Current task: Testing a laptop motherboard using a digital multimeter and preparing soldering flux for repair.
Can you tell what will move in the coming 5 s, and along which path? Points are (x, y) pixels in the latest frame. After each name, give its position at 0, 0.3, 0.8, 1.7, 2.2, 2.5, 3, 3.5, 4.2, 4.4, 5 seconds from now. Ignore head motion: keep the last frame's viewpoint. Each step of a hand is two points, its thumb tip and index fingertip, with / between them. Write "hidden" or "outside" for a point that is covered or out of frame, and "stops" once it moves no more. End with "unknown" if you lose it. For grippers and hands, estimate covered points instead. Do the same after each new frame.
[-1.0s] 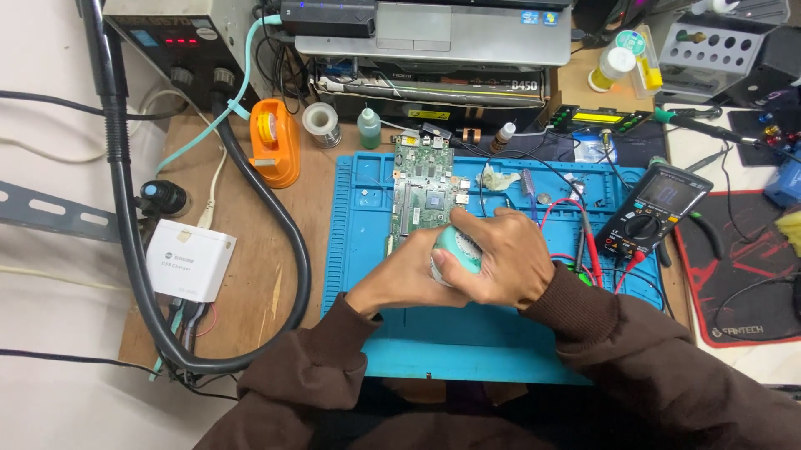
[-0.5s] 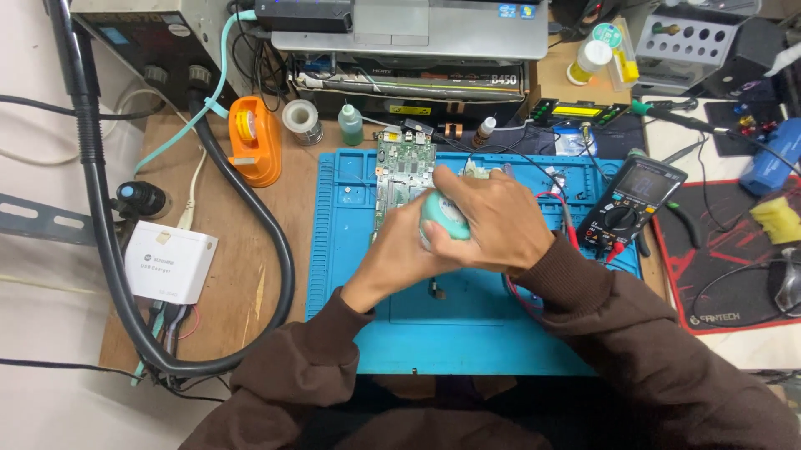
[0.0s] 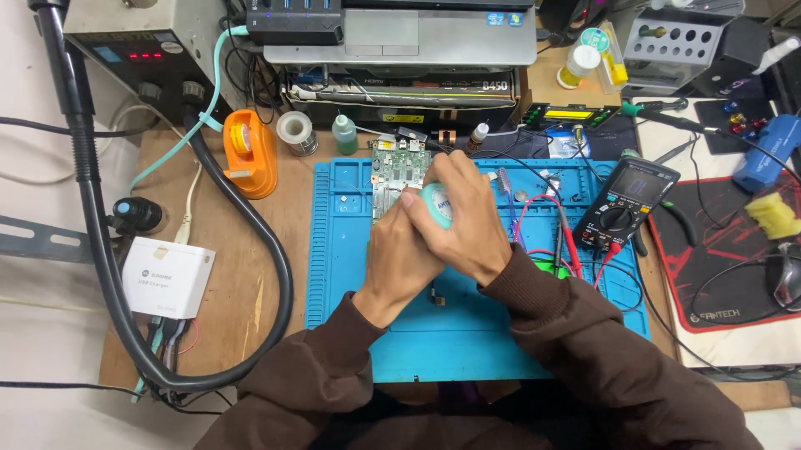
teal flux jar: (420, 244) (415, 246) (407, 251) (405, 255) (400, 345) (392, 252) (393, 238) (395, 196) (410, 193) (406, 195) (403, 194)
teal jar lid: (437, 205) (435, 217) (424, 235) (421, 234) (429, 322) (455, 221) (458, 223) (529, 170) (531, 163) stops
thin metal tweezers: hidden hidden hidden hidden (491, 227) (491, 227) (491, 227) (491, 227) (491, 227) (490, 223) (512, 191)
left hand: (450, 232)/(433, 201) (456, 243)/(441, 228) (439, 274)/(435, 243) (432, 280)/(431, 248) (386, 382)/(408, 378) (425, 292)/(423, 241) (419, 247)/(409, 208) (431, 215)/(388, 168) (426, 209)/(406, 160) (419, 211)/(401, 162) (415, 212)/(407, 165)
right hand: (403, 195)/(428, 191) (404, 211)/(428, 204) (402, 258)/(401, 218) (395, 243)/(416, 222) (429, 350)/(396, 301) (470, 237)/(447, 187) (460, 259)/(480, 198) (512, 178)/(549, 158) (502, 213)/(501, 211) (491, 232)/(500, 232) (518, 189)/(521, 179)

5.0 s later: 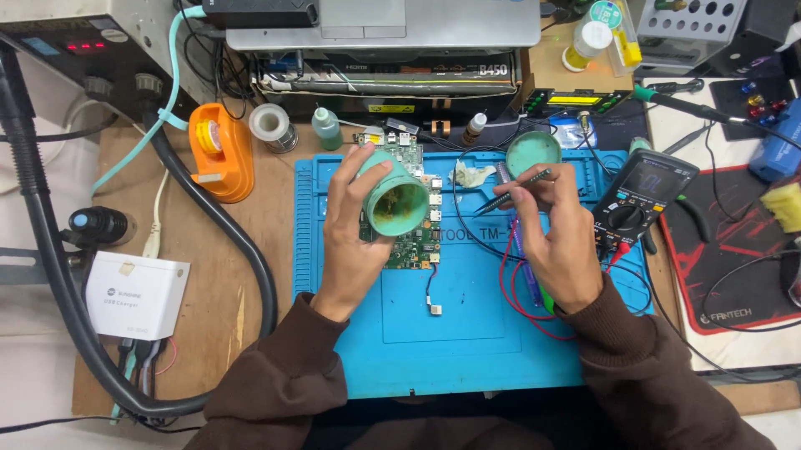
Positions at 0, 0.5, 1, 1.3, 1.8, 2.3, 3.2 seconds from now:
teal flux jar: (392, 196) (393, 197) (395, 199) (395, 197) (394, 196) (398, 197) (261, 173)
thin metal tweezers: (513, 193) (509, 217) (483, 218) (482, 217) (483, 217) (484, 189) (411, 183)
left hand: (406, 214)/(395, 166) (405, 216)/(404, 171) (403, 220)/(407, 173) (401, 220)/(407, 174) (401, 219)/(407, 173) (411, 216)/(387, 164) (298, 197)/(224, 165)
right hand: (520, 189)/(523, 178) (485, 221)/(505, 212) (466, 223)/(483, 210) (466, 222)/(482, 210) (467, 221)/(484, 211) (486, 192)/(495, 181) (413, 183)/(421, 171)

